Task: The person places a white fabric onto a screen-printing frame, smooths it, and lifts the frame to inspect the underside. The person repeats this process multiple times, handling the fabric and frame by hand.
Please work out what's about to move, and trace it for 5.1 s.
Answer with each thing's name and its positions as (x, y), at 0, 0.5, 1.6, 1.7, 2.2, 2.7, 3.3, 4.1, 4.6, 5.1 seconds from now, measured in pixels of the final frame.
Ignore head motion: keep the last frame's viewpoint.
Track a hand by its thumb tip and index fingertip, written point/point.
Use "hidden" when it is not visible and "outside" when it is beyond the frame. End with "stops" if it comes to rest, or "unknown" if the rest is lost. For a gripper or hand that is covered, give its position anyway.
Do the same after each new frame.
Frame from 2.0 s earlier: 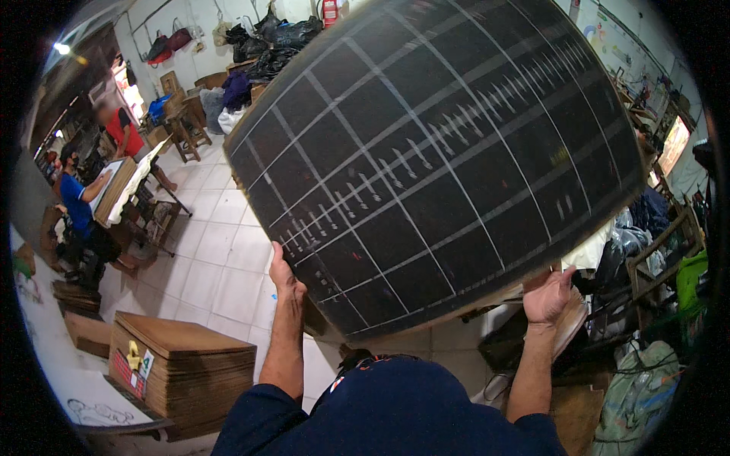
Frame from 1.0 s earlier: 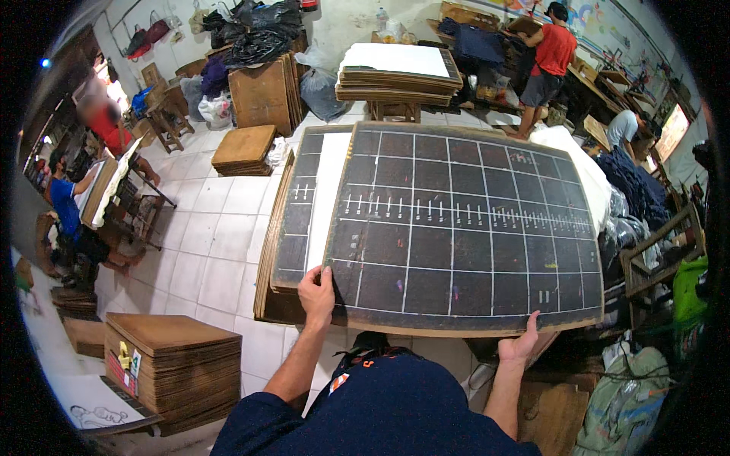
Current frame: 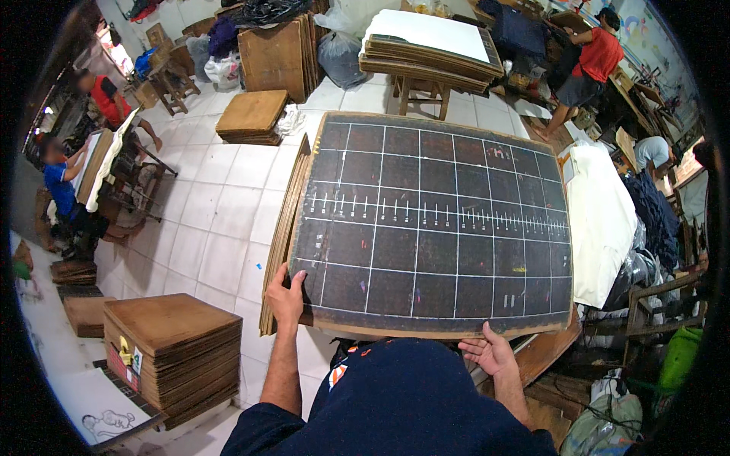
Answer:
left hand: (301, 271)/(284, 264) (293, 270)/(280, 259) (334, 155)/(336, 153) (333, 155)/(336, 154) (333, 156)/(334, 156) (335, 156)/(335, 155) (332, 163)/(333, 164) (340, 165)/(340, 150) (328, 166)/(327, 164) (230, 209)/(222, 212)
right hand: (488, 323)/(469, 334) (565, 287)/(573, 281) stops

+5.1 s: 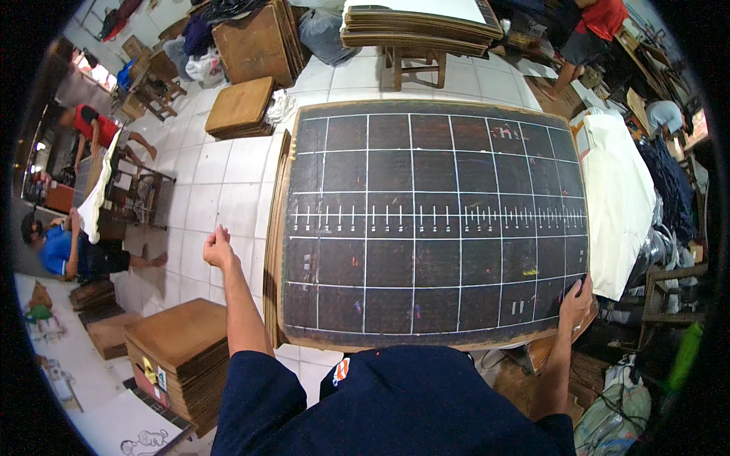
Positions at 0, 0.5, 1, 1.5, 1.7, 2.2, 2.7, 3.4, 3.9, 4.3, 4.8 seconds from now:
white fabric piece: (619, 199) (619, 199) (619, 199) (619, 199) (619, 199) (619, 199) (646, 239) (558, 394) (450, 415) (451, 415) (484, 441)
left hand: (220, 227)/(214, 230) (239, 246)/(232, 244) (285, 225)/(273, 221) (394, 268)/(378, 239) (477, 308)/(476, 277) (498, 303)/(500, 282) (570, 301)/(576, 273) (447, 425)/(452, 416) (275, 450)/(273, 447) (309, 446)/(302, 439) outside
right hand: (580, 281)/(589, 272) (581, 279)/(590, 271) (574, 278)/(589, 273) (564, 276)/(583, 273) (580, 279)/(580, 274) (591, 273)/(596, 269) (629, 300)/(627, 294) unknown

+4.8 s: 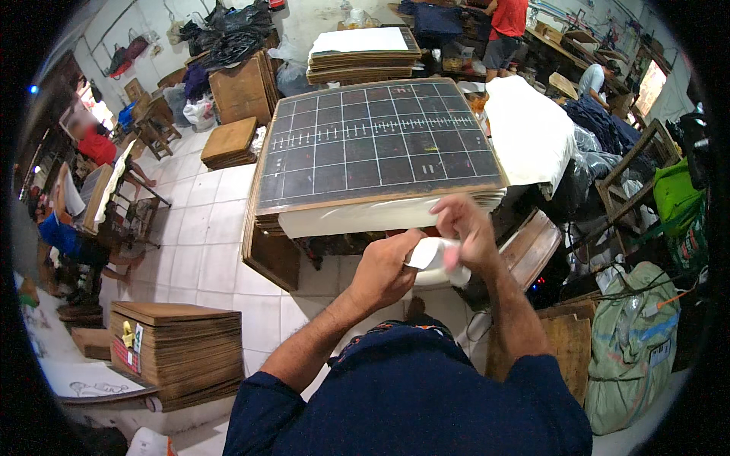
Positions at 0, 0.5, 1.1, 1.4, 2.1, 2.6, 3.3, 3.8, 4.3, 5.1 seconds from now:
white fabric piece: (433, 260) (426, 266) (495, 266) (487, 180) (423, 163) (420, 160) (420, 158) (415, 156) (427, 158) (429, 162)
left hand: (420, 255)/(423, 244) (391, 231)/(399, 227) (415, 268)/(426, 256) (389, 247)/(398, 237) (322, 205)/(321, 201) (321, 205)/(321, 201) (267, 238)/(265, 239) (303, 327)/(302, 329) (322, 267)/(324, 254) (346, 210)/(342, 215)
right hand: (434, 237)/(436, 218) (468, 260)/(466, 256) (552, 238)/(544, 235) (512, 127)/(505, 122) (384, 136)/(383, 125) (384, 137)/(383, 123) (385, 136)/(383, 123) (440, 127)/(436, 123) (506, 200)/(505, 196) (508, 209)/(496, 215)

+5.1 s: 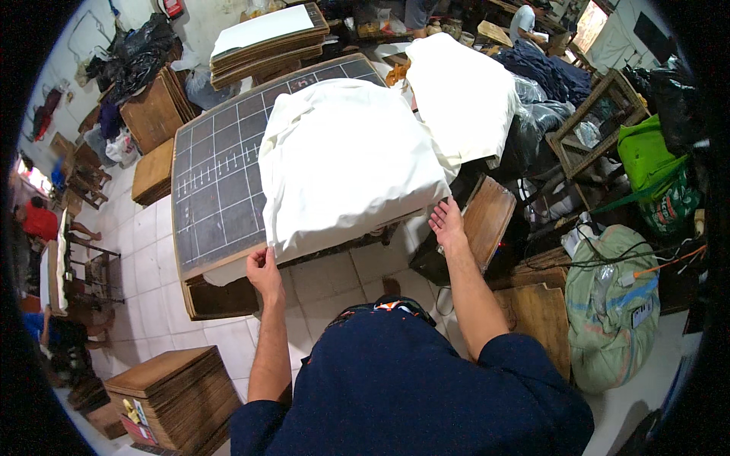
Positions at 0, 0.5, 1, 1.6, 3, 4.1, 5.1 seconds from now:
white fabric piece: (348, 162) (348, 169) (348, 163) (284, 164) (276, 132) (285, 140) (292, 157)
left hand: (268, 246)/(266, 251) (251, 253)/(254, 257) (264, 245)/(268, 242) (93, 274)/(103, 262) (191, 204)/(192, 206) (196, 225)/(191, 221) (204, 256)/(196, 249)
right hand: (450, 195)/(438, 201) (450, 190)/(443, 195) (458, 175)/(449, 176) (516, 85)/(503, 73) (414, 101)/(411, 104) (440, 122)/(446, 133) (462, 148)/(467, 160)

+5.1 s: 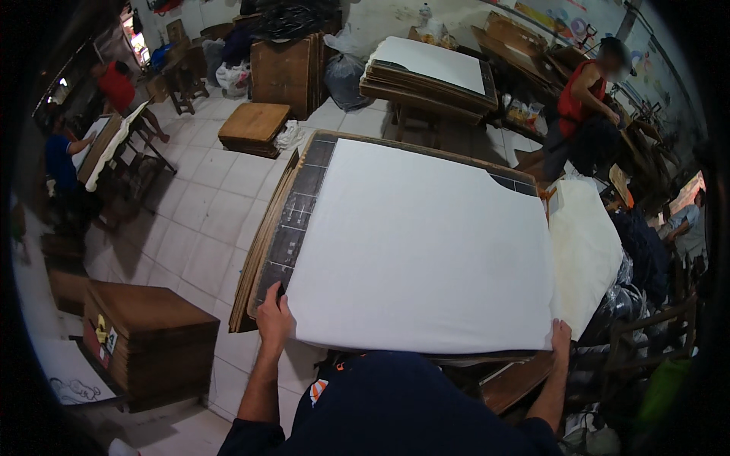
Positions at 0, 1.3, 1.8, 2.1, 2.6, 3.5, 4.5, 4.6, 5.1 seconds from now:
white fabric piece: (424, 249) (431, 258) (429, 254) (424, 250) (424, 253) (447, 264) (452, 275) (448, 269) (431, 262)
left hand: (284, 297)/(277, 282) (282, 310)/(276, 295) (284, 307)/(272, 292) (289, 310)/(271, 295) (269, 311)/(251, 302) (282, 326)/(291, 321) (403, 359)/(399, 360) (400, 355)/(398, 355) (286, 324)/(297, 325)
right hand: (556, 318)/(553, 329) (553, 323)/(550, 333) (550, 324)/(546, 334) (550, 326)/(546, 334) (548, 329)/(545, 337) (537, 336)/(538, 347) (457, 358)/(462, 372) (455, 355)/(458, 368) (456, 356)/(457, 367)

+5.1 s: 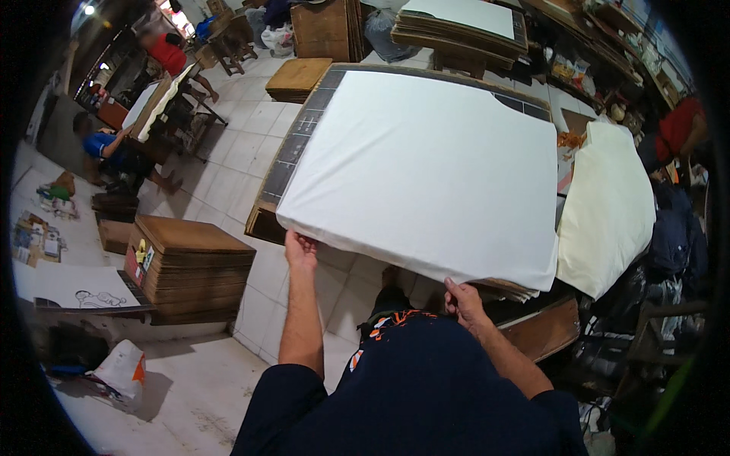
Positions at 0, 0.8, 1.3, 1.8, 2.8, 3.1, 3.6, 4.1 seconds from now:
white fabric piece: (428, 171) (416, 163) (427, 165) (429, 168) (422, 149) (416, 143) stops
left hand: (290, 224)/(301, 228) (277, 223)/(277, 224) (319, 146)/(310, 149) (385, 135)/(383, 113) (397, 106)/(394, 92) (395, 105)/(391, 91) (387, 101)/(381, 88) (384, 101)/(377, 88)
right hand: (448, 279)/(450, 294) (462, 296)/(461, 303) (460, 303)/(458, 305) (456, 309)/(454, 311) (408, 143)/(404, 122) (410, 105)/(412, 87) (407, 119)/(404, 98) (448, 126)/(442, 109)

